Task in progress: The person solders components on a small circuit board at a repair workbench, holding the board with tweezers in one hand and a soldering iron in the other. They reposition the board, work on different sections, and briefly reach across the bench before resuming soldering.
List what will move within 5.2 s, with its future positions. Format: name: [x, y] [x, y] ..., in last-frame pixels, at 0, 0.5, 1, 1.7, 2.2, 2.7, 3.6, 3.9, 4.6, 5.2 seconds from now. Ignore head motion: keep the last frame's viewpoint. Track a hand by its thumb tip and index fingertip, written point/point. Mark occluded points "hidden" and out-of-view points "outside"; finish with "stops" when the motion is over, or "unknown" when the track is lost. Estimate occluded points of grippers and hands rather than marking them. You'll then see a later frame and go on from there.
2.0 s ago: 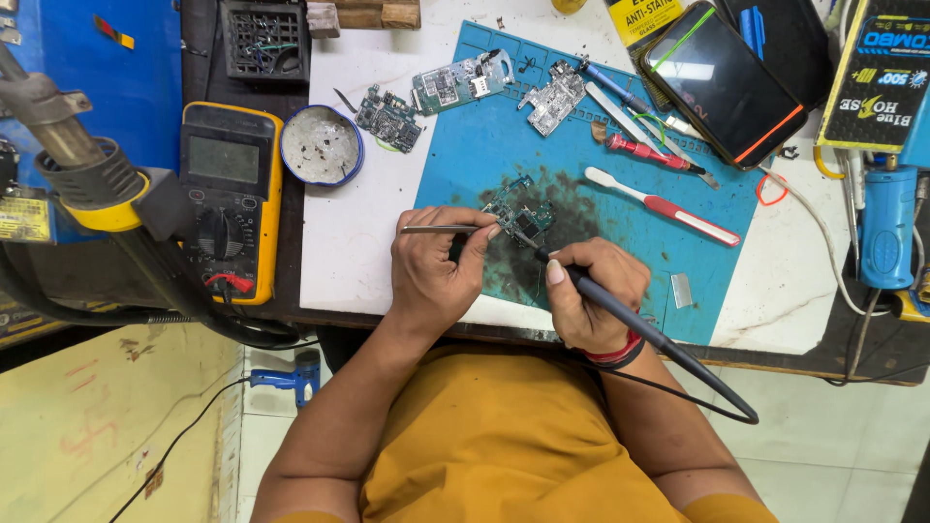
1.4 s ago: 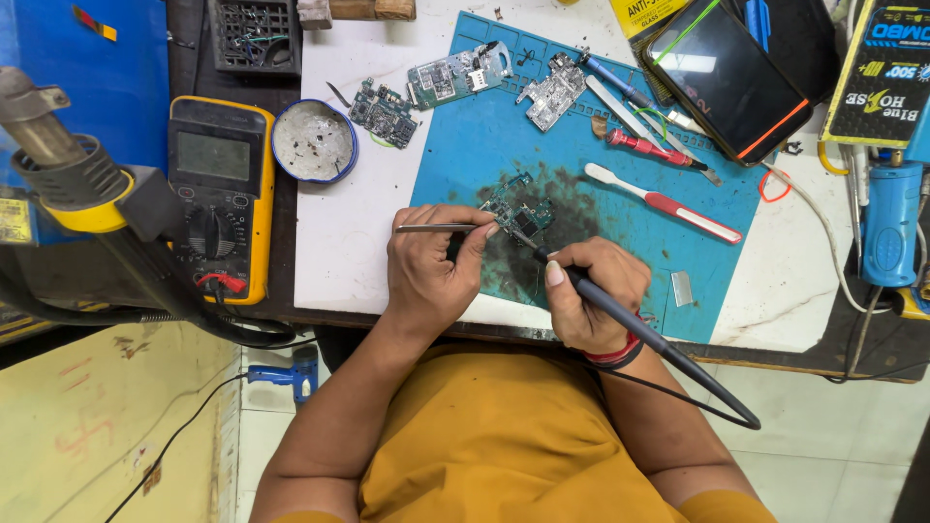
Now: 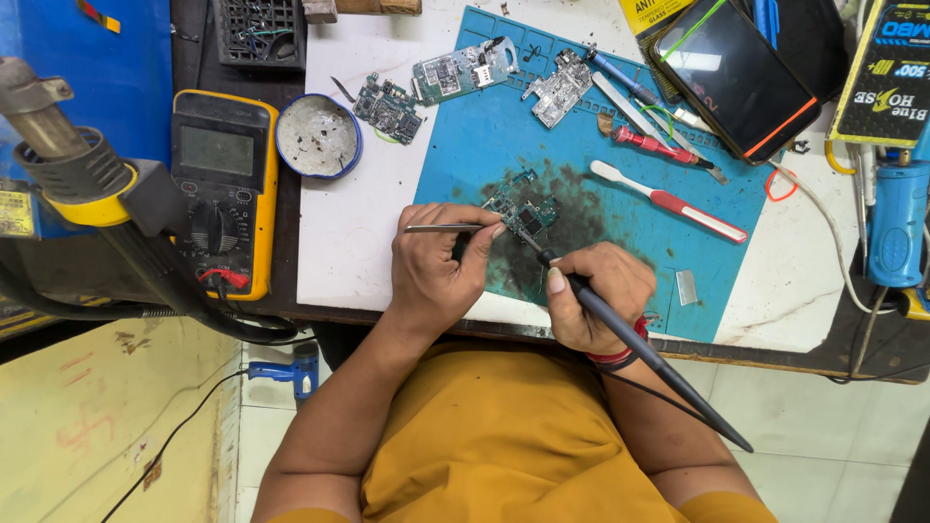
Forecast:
dark grey soldering iron: [599, 307] [592, 309] [590, 309] [589, 309] [590, 310] [577, 282] [562, 244] [585, 229] [643, 245] [579, 261]
metal tweezers: [448, 227] [449, 228] [450, 229] [450, 228] [451, 228] [438, 231] [412, 181] [477, 52] [524, 245] [523, 246]
irregular green circuit board with black chip: [526, 208] [525, 209] [525, 208] [525, 209] [526, 209] [523, 219] [539, 193] [571, 169] stops
long green circuit board with SIM slot: [465, 70] [465, 70] [465, 70] [465, 70] [465, 70] [465, 70] [465, 70] [483, 69] [525, 222] [522, 221]
left hand: [498, 228]/[492, 223] [500, 228]/[492, 223] [500, 226]/[493, 224] [501, 226]/[492, 224] [501, 226]/[492, 224] [493, 230]/[484, 225] [438, 156]/[441, 157] [461, 100]/[444, 79] [504, 255]/[492, 250] [506, 247]/[504, 217]
right hand: [554, 266]/[564, 265] [549, 265]/[560, 267] [549, 267]/[561, 267] [548, 267]/[560, 270] [549, 266]/[561, 268] [551, 256]/[559, 221] [529, 225]/[556, 187] [560, 199]/[589, 165] [618, 196]/[632, 173] [544, 246]/[568, 214]

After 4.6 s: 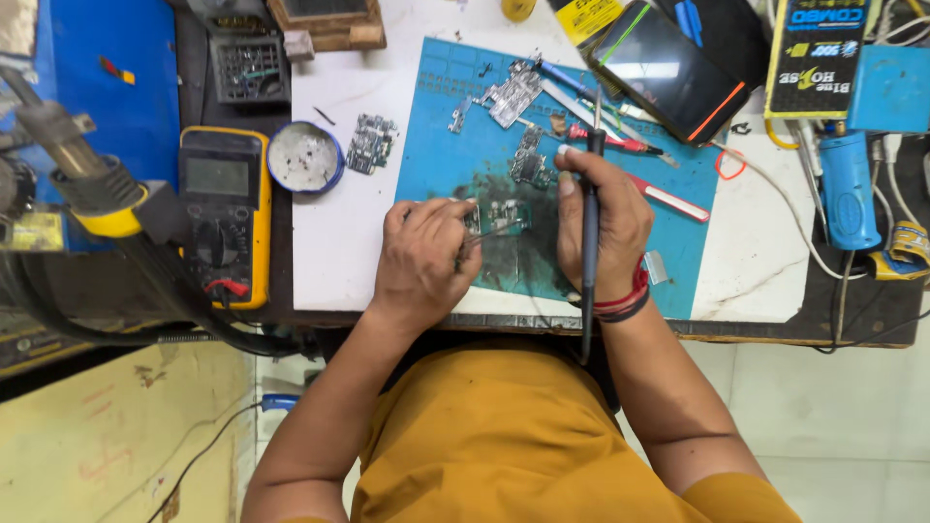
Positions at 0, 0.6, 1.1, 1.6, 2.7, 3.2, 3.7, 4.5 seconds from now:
dark grey soldering iron: [590, 218] [539, 241] [578, 246] [527, 237] [590, 273] [593, 286] stops
metal tweezers: [491, 234] [489, 234] [477, 240] [373, 303] [431, 230] stops
left hand: [475, 245]/[461, 241] [475, 237]/[469, 209] [467, 245]/[442, 245] [406, 281]/[398, 259] [471, 224]/[468, 222] stops
right hand: [564, 177]/[570, 153] [507, 232]/[523, 199] [559, 205]/[568, 194] [510, 238]/[507, 203] [548, 239]/[554, 232] [545, 251]/[551, 253] stops

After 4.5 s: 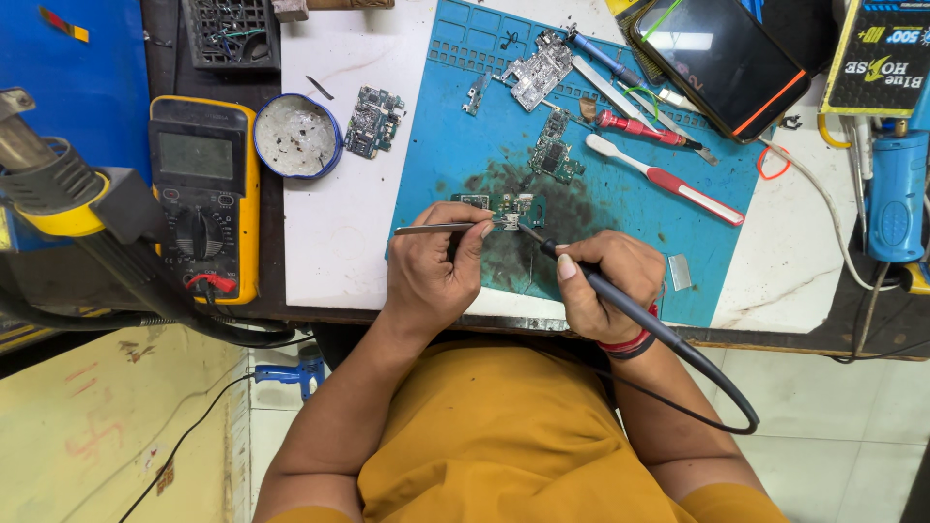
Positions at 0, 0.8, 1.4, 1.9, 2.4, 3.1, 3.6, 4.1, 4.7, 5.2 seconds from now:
dark grey soldering iron: [616, 296] [617, 296] [617, 296] [619, 297] [616, 293] [611, 295] [612, 291] [616, 280] [548, 257] [552, 256]
metal tweezers: [443, 227] [442, 227] [442, 226] [443, 227] [444, 227] [444, 226] [444, 226] [445, 227] [346, 240] [261, 183]
left hand: [487, 222]/[482, 220] [487, 222]/[482, 220] [487, 221]/[482, 221] [488, 222]/[483, 220] [487, 222]/[482, 220] [487, 221]/[482, 221] [487, 222]/[482, 220] [487, 221]/[482, 221] [388, 219]/[383, 207] [294, 157]/[284, 147]
right hand: [565, 255]/[573, 256] [564, 255]/[571, 256] [565, 252]/[573, 256] [572, 254]/[578, 255] [564, 249]/[571, 252] [565, 251]/[573, 255] [562, 247]/[569, 250] [578, 238]/[579, 227] [535, 244]/[521, 204] [525, 241]/[527, 201]

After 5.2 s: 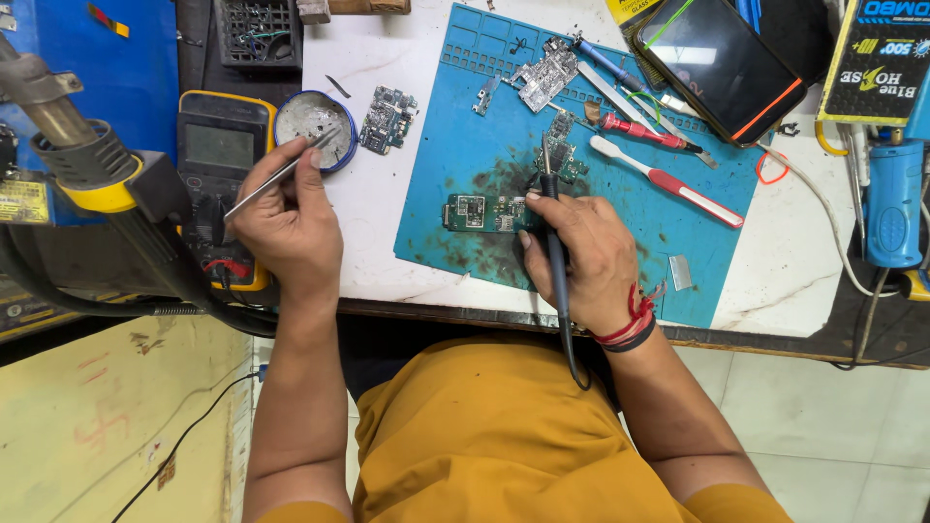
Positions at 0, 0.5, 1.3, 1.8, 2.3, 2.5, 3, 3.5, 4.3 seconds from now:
dark grey soldering iron: [555, 250] [581, 251] [619, 278] [610, 279] stops
metal tweezers: [279, 174] [260, 182] [451, 233] [447, 228] stops
left hand: [312, 151]/[302, 142] [295, 151]/[289, 147] [491, 223]/[485, 219] stops
right hand: [529, 236]/[532, 196] [543, 230]/[580, 183] [570, 243]/[573, 247] [561, 245]/[562, 246] stops

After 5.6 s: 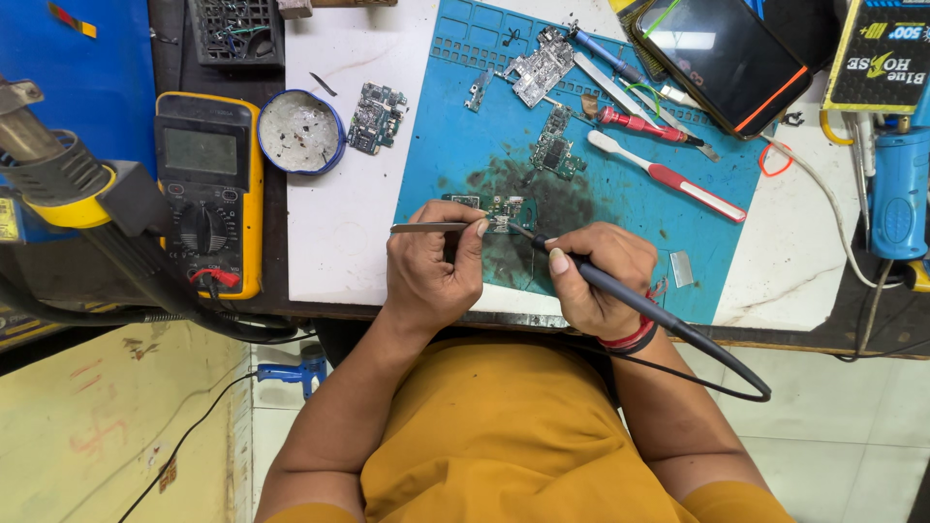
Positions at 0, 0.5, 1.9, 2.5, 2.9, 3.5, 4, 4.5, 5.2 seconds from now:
dark grey soldering iron: [606, 283] [605, 284] [599, 292] [596, 295] [596, 298] [598, 296] [598, 294] [598, 292] [553, 270]
metal tweezers: [440, 227] [440, 227] [439, 221] [441, 221] [440, 222] [442, 222] [442, 221] [430, 225] [420, 223]
left hand: [483, 222]/[476, 222] [482, 221]/[475, 221] [479, 218]/[470, 219] [482, 218]/[470, 221] [480, 218]/[469, 219] [480, 219]/[471, 220] [481, 219]/[472, 220] [476, 217]/[470, 217] [454, 218]/[452, 215]
right hand: [554, 249]/[561, 251] [554, 250]/[560, 251] [548, 256]/[562, 254] [544, 259]/[557, 255] [545, 259]/[554, 255] [545, 259]/[555, 255] [544, 256]/[556, 251] [547, 254]/[559, 248] [531, 242]/[533, 208]

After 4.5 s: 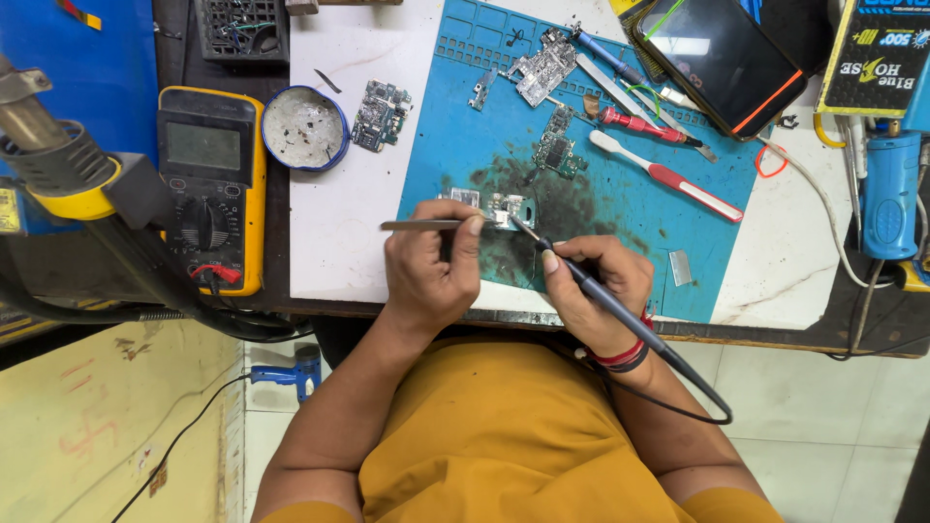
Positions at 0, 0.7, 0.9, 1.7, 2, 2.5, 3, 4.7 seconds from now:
dark grey soldering iron: [599, 292] [555, 270] [559, 283] [571, 275] [580, 291] [580, 289] [579, 288] outside
metal tweezers: [432, 224] [421, 221] [428, 221] [405, 218] [420, 214] [430, 217] [431, 216] [364, 363]
left hand: [478, 216]/[471, 216] [456, 217]/[453, 214] [468, 214]/[462, 212] [454, 209]/[447, 200] [467, 204]/[457, 199] [474, 206]/[466, 204] [475, 207]/[468, 205] [404, 354]/[399, 347]
right hand: [548, 254]/[559, 247] [532, 242]/[535, 208] [535, 246]/[537, 218] [537, 247]/[558, 219] [540, 255]/[552, 249] [540, 252]/[549, 243] [536, 254]/[545, 243] outside

